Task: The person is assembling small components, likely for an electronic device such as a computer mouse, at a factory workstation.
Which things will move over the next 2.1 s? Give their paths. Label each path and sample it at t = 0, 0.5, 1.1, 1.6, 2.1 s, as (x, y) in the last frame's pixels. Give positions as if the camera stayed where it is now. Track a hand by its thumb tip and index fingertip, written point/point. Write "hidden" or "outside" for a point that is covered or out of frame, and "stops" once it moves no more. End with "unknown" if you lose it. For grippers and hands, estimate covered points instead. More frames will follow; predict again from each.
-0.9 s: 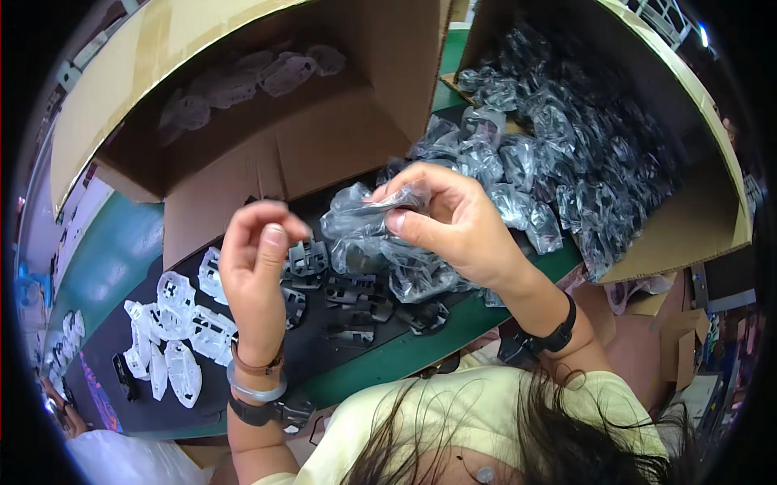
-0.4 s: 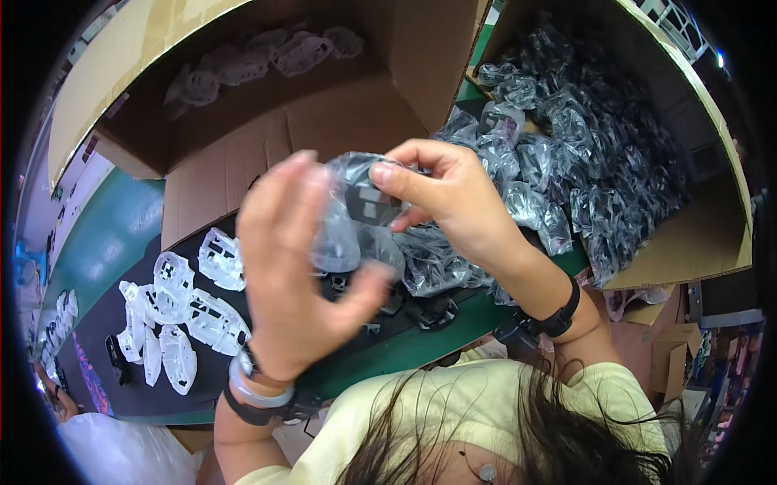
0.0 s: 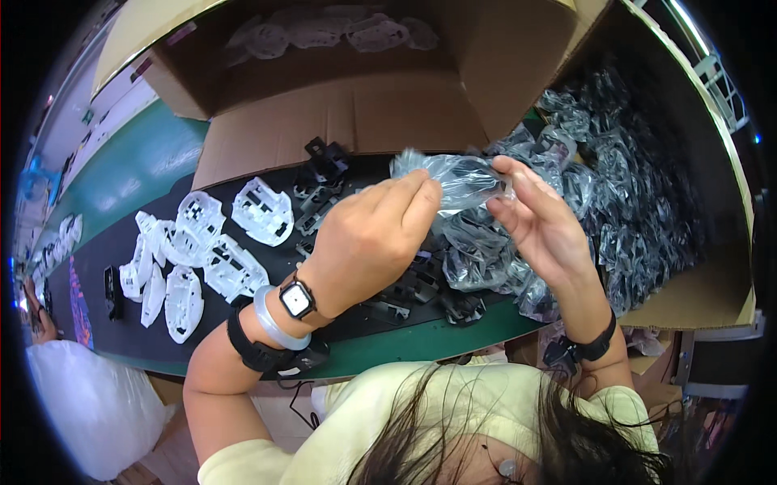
clear plastic parts bag: (452, 182) (373, 165) (354, 196) (375, 271) (362, 284)
left hand: (403, 204)/(433, 180) (355, 124)/(353, 144) (288, 162)/(282, 158) (410, 177)/(395, 135) (369, 182)/(334, 148)
right hand: (509, 180)/(499, 160) (396, 216)/(412, 127) (449, 133)/(399, 125) (468, 165)/(472, 148) (469, 195)/(472, 180)

